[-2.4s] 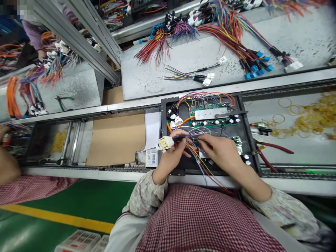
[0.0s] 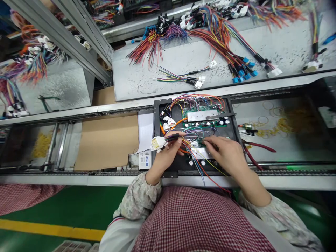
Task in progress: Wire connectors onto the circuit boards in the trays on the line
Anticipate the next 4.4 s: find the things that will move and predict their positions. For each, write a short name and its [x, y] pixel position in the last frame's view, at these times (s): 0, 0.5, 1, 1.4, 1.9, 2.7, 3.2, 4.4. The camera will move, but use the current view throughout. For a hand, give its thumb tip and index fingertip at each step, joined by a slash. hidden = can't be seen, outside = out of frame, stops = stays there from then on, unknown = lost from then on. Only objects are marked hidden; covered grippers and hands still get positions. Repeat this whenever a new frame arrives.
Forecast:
right hand: [205, 143]/[203, 142] [205, 142]/[202, 141] [201, 143]/[199, 141] [192, 142]/[191, 142] [192, 142]/[190, 142] [198, 153]/[199, 155] [226, 137]/[226, 136] [210, 170]/[210, 168]

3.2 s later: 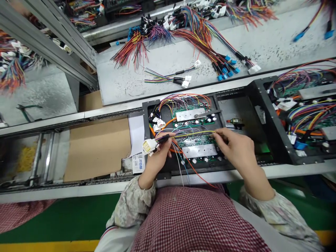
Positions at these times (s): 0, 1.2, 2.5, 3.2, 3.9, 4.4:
right hand: [214, 134]/[214, 133] [200, 169]/[201, 166] [228, 138]/[226, 139] [230, 137]/[228, 138] [214, 140]/[213, 139] [210, 140]/[210, 137]

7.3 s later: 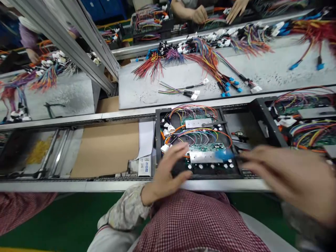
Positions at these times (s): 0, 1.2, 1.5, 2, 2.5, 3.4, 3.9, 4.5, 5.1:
red, yellow and black wire harness with blue connector: [228, 155] [166, 148] [168, 148] [165, 151] [166, 149] [165, 150] [165, 150] [166, 150] [176, 151]
left hand: [193, 175]/[191, 148] [180, 146]/[180, 140] [180, 146]/[181, 140] [179, 147]/[180, 142] [178, 147]/[179, 140] [180, 146]/[182, 143] [180, 146]/[180, 143] [180, 146]/[180, 144] [172, 150]/[181, 145]
right hand: [245, 166]/[237, 161] [234, 150]/[233, 150] [217, 154]/[217, 148] [191, 147]/[190, 148] [197, 161]/[195, 160] [236, 147]/[233, 148] [237, 148]/[235, 148] [236, 150]/[237, 146] [240, 153]/[232, 152]

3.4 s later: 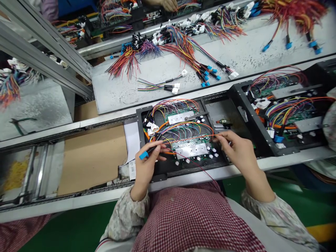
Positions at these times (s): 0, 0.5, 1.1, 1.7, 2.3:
red, yellow and black wire harness with blue connector: [149, 153] [149, 152] [149, 153] [160, 151] [161, 138]
right hand: [218, 137]/[216, 138] [219, 137]/[218, 137] [218, 140]/[219, 136] [220, 143]/[214, 143] [214, 143]/[210, 143]

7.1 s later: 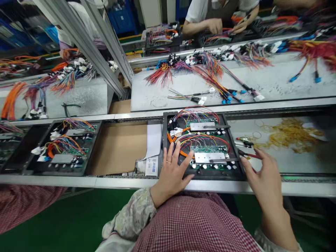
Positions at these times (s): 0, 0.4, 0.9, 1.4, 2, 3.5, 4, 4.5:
black tray with two circuit boards: [202, 145] [201, 145] [202, 143] [200, 144] [174, 140] [112, 155] [142, 110] [142, 110]
red, yellow and black wire harness with blue connector: [223, 96] [223, 96] [225, 94] [273, 70] hidden hidden hidden hidden
left hand: [190, 173]/[193, 152] [178, 169]/[191, 151] [179, 170]/[192, 151] [175, 170]/[193, 153] [142, 168]/[146, 152] [90, 172]/[71, 173] [71, 164]/[40, 174] [169, 126]/[162, 118]
right hand: [244, 159]/[254, 147] [235, 114]/[237, 105] [228, 91]/[222, 90] [271, 67]/[258, 62] [236, 120]/[230, 113] unknown

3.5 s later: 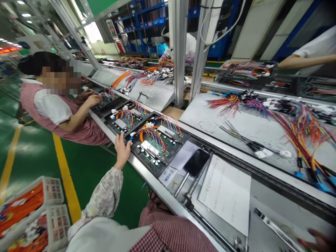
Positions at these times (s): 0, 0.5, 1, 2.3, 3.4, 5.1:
black tray with two circuit boards: [157, 141] [205, 125] stops
black tray with two circuit boards and orange cables: hidden hidden hidden outside [275, 219] [225, 190]
thin wire bunch with black sleeves and white tags: [253, 146] [253, 146] [253, 146] [253, 146] [252, 137] hidden
left hand: [130, 141]/[122, 133] [127, 128]/[112, 123] [212, 150]/[208, 139] [212, 159]/[210, 156] [213, 184]/[222, 160] [201, 176]/[207, 151]

